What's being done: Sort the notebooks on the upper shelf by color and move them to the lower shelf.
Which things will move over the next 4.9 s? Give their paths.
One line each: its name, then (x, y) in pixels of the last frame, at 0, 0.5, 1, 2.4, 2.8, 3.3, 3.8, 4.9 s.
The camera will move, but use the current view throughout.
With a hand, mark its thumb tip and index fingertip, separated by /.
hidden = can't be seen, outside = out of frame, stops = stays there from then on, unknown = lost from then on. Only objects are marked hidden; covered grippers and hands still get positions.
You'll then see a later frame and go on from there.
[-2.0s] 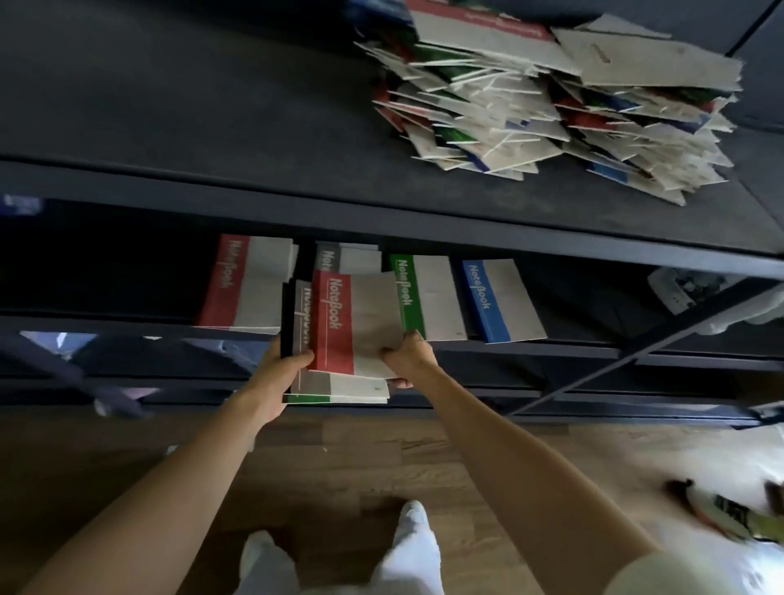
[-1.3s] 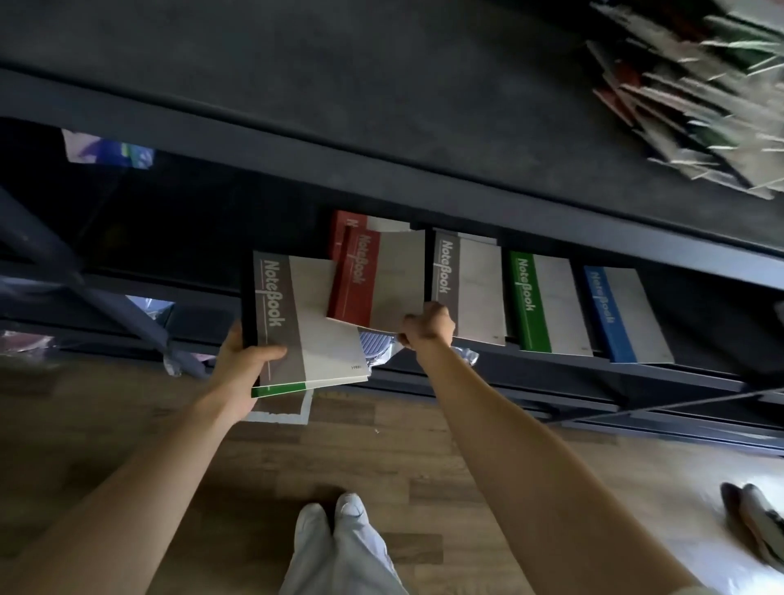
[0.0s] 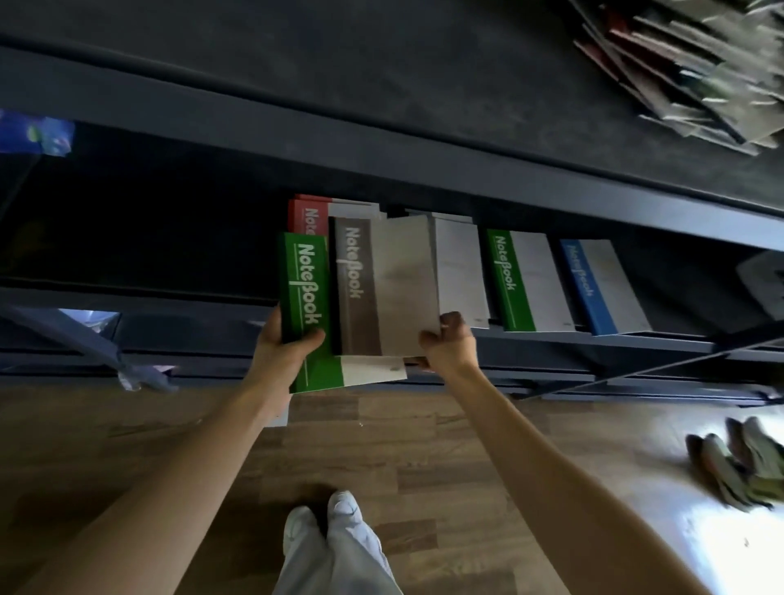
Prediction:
gray-spined notebook: (383, 286) (444, 269) (448, 274) stops
green-spined notebook: (316, 317) (369, 318) (443, 317) (535, 283) stops
left hand: (324, 330)/(311, 297) (361, 346)/(347, 302) (444, 346)/(422, 303) (571, 403)/(528, 356) (654, 510)/(592, 444) outside outside outside
right hand: (426, 335)/(432, 324) (483, 311)/(489, 304) (489, 324)/(491, 329) (582, 389)/(576, 349) (702, 481)/(690, 409) outside outside outside

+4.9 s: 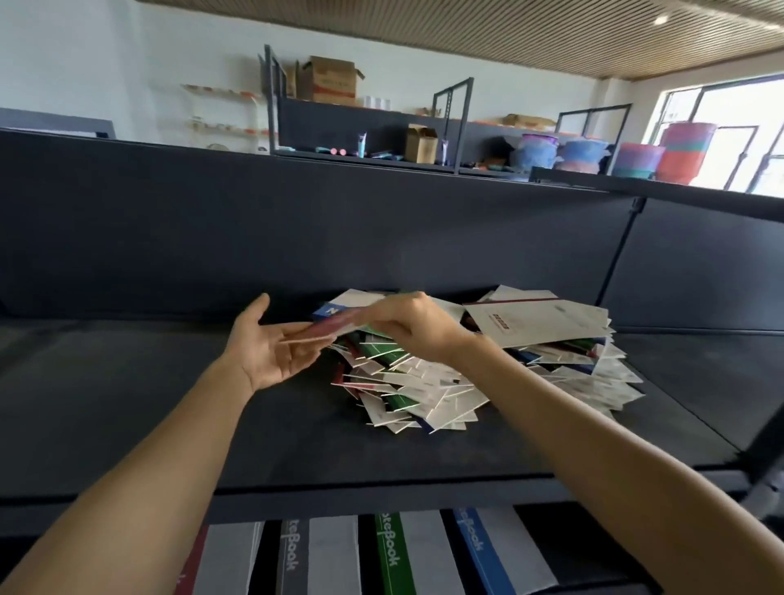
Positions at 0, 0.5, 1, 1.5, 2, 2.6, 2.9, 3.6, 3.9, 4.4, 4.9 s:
red-spined notebook: (333, 325) (299, 333) (296, 328) (269, 319) (207, 315) (220, 327) (208, 330) hidden hidden hidden hidden
green-spined notebook: (443, 307) (410, 315) (398, 286) (322, 356) (282, 340) (291, 357) (285, 358) (253, 423) (251, 421) (248, 431) (222, 524)
blue-spined notebook: (347, 303) (347, 303) (347, 303) (347, 303) (383, 311) (379, 308) (357, 298) (265, 367) (274, 363) (219, 362) (206, 412)
gray-spined notebook: hidden hidden hidden hidden hidden hidden (422, 311) (410, 315) (413, 314) (285, 356) (300, 417)
left hand: (272, 297)/(319, 337) (272, 333)/(275, 315) (269, 330)/(264, 316) (295, 359)/(294, 349) (256, 343)/(254, 348) (271, 359)/(266, 363) (260, 359)/(255, 353) (260, 379)/(253, 373) (267, 374)/(261, 367) (269, 366)/(270, 369) (262, 441)/(263, 432)
right hand: (376, 322)/(355, 319) (392, 335)/(405, 326) (434, 310)/(422, 296) (385, 327)/(381, 326) (407, 338)/(399, 325) (396, 325)/(389, 306) (382, 317)/(369, 302) (358, 336)/(386, 333) (377, 333)/(382, 324) (302, 410)/(283, 388) (334, 454)/(345, 458)

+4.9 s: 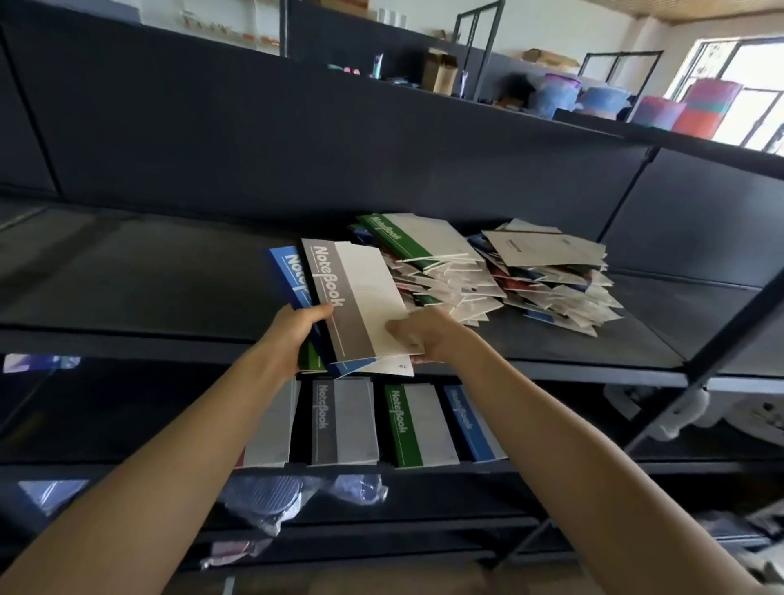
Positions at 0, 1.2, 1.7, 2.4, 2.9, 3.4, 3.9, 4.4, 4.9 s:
red-spined notebook: hidden hidden hidden hidden hidden (296, 460) (395, 437) (419, 433) (404, 433)
green-spined notebook: (311, 358) outside outside (205, 557) (200, 553) (300, 526) (402, 480) (441, 464) (429, 463)
blue-spined notebook: (295, 280) outside (270, 502) (248, 483) (247, 479) (346, 472) (443, 471) (488, 425) (482, 425)
gray-spined notebook: (358, 298) outside (327, 504) (342, 421) (344, 411) stops
left hand: (335, 308)/(331, 305) outside (289, 529)/(290, 514) (228, 491)/(226, 484) (226, 490)/(224, 484) (325, 478)/(318, 460) (421, 489)/(409, 464) (455, 478)/(434, 452) (438, 482)/(421, 453)
right hand: (384, 327)/(392, 331) outside (353, 537)/(362, 532) (369, 445)/(381, 435) (319, 460)/(321, 481) (379, 503)/(383, 497) (476, 492)/(487, 494) (520, 451)/(522, 446) (514, 444)/(525, 441)

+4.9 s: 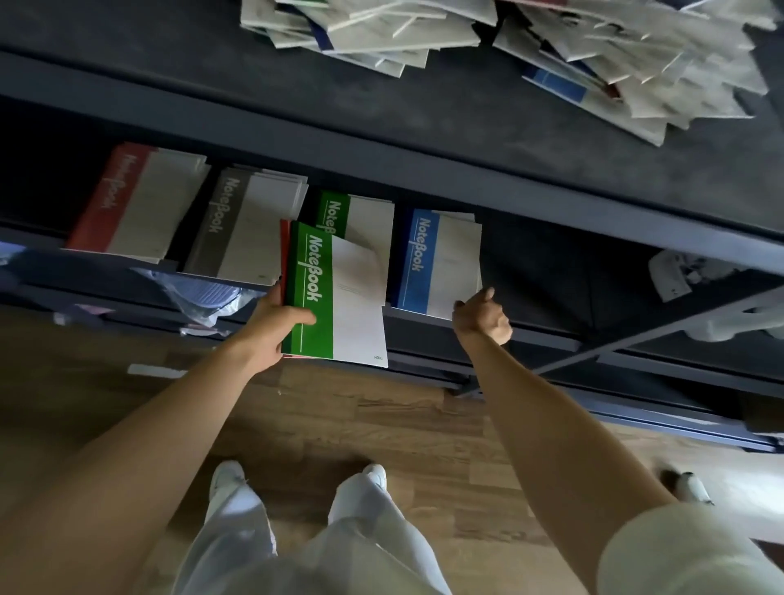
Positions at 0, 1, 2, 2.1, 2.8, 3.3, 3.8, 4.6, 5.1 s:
red-spined notebook: (285, 252) (257, 266) (228, 257) (226, 260) (168, 217) (141, 208) (147, 202) stops
green-spined notebook: (338, 296) (353, 261) (352, 248) stops
left hand: (318, 321)/(314, 282) (244, 285)/(235, 253) (196, 295)/(188, 239) (189, 292)/(173, 237) (140, 270)/(150, 242) (129, 263)/(91, 222) (122, 261)/(88, 228) (98, 387)/(51, 314) unknown
right hand: (464, 298)/(484, 298) (353, 308)/(367, 298) (317, 293)/(336, 279) (300, 298)/(322, 283) (254, 292)/(275, 281) (176, 276)/(196, 252) (155, 282)/(179, 246) (149, 390)/(195, 319) unknown

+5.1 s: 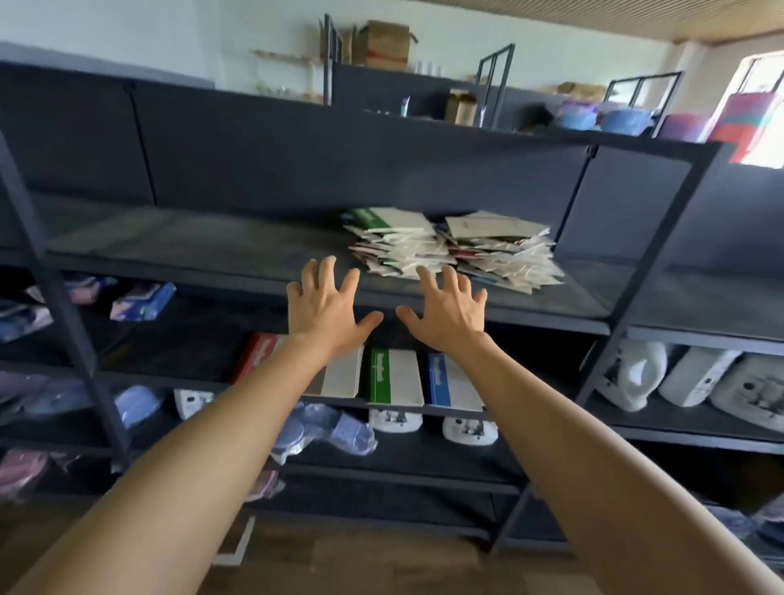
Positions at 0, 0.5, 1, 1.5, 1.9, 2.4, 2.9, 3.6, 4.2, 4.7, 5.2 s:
green-spined notebook: (392, 221) (392, 221) (392, 221) (389, 217) (351, 204) (337, 218) (325, 213) (333, 259) (329, 261) (326, 276) (340, 312)
blue-spined notebook: hidden hidden hidden hidden (391, 197) (398, 208) (397, 205) (317, 210) (315, 210) (282, 207) (307, 234)
gray-spined notebook: hidden hidden hidden hidden hidden hidden (372, 209) (399, 216) (374, 205) (324, 228) (355, 254)
left hand: (378, 308)/(352, 263) (354, 241)/(337, 206) (355, 241)/(345, 220) (350, 221)/(337, 208) (349, 180)/(366, 200) (317, 213)/(322, 200) (315, 205)/(315, 207) (313, 220)/(310, 223) (310, 211)/(309, 217) (308, 230)/(311, 228) (318, 249)/(330, 255)
right hand: (398, 305)/(421, 262) (370, 238)/(389, 209) (360, 238)/(377, 222) (379, 222)/(378, 222) (361, 196)/(362, 195) (377, 224)/(393, 227) (388, 217)/(388, 198) (368, 230)/(383, 224) (347, 198)/(343, 188) (331, 225)/(337, 222) (371, 268)/(379, 269)

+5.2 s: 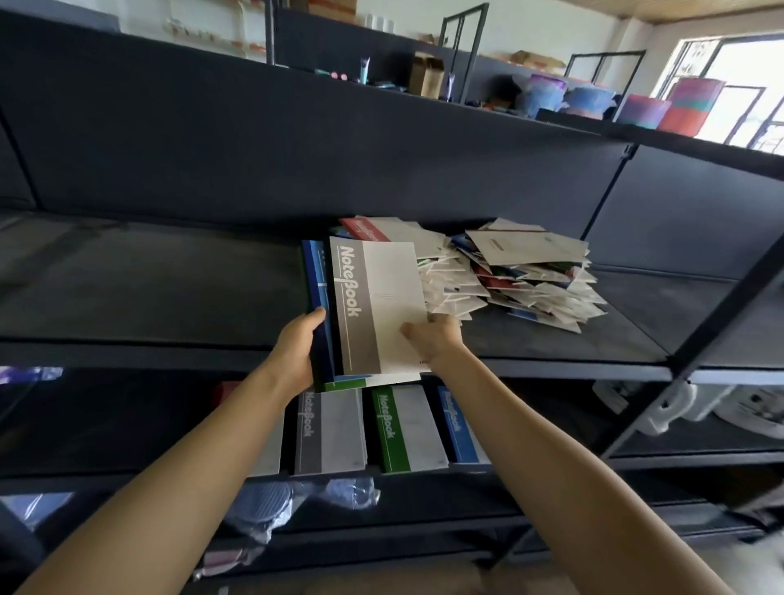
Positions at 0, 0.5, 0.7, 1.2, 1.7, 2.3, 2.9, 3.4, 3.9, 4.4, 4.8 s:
green-spined notebook: (355, 384) (437, 517) outside outside outside (230, 581) (325, 441) (414, 440) (418, 448) (427, 448) (424, 428)
blue-spined notebook: (317, 294) (426, 408) (452, 505) (361, 591) (272, 513) (251, 489) (374, 452) (471, 427) (478, 424) (489, 417) (489, 417)
gray-spined notebook: (377, 307) (471, 415) (493, 505) (407, 590) (334, 455) (328, 427) (341, 420) stops
left hand: (328, 309)/(343, 313) (426, 430)/(427, 424) (460, 543)/(452, 516) outside (244, 540)/(237, 528) (224, 514)/(222, 502) (351, 465)/(344, 456) (418, 454)/(407, 437) (415, 466)/(402, 448) (426, 467)/(412, 447) (412, 463)/(396, 446)
right hand: (403, 329)/(409, 323) (494, 451)/(495, 444) (519, 537)/(515, 530) outside (367, 489)/(368, 486) (359, 469)/(366, 466) (401, 500)/(403, 493) (498, 448)/(498, 449) (510, 456)/(511, 450) (472, 460)/(474, 473) (453, 460)/(449, 452)

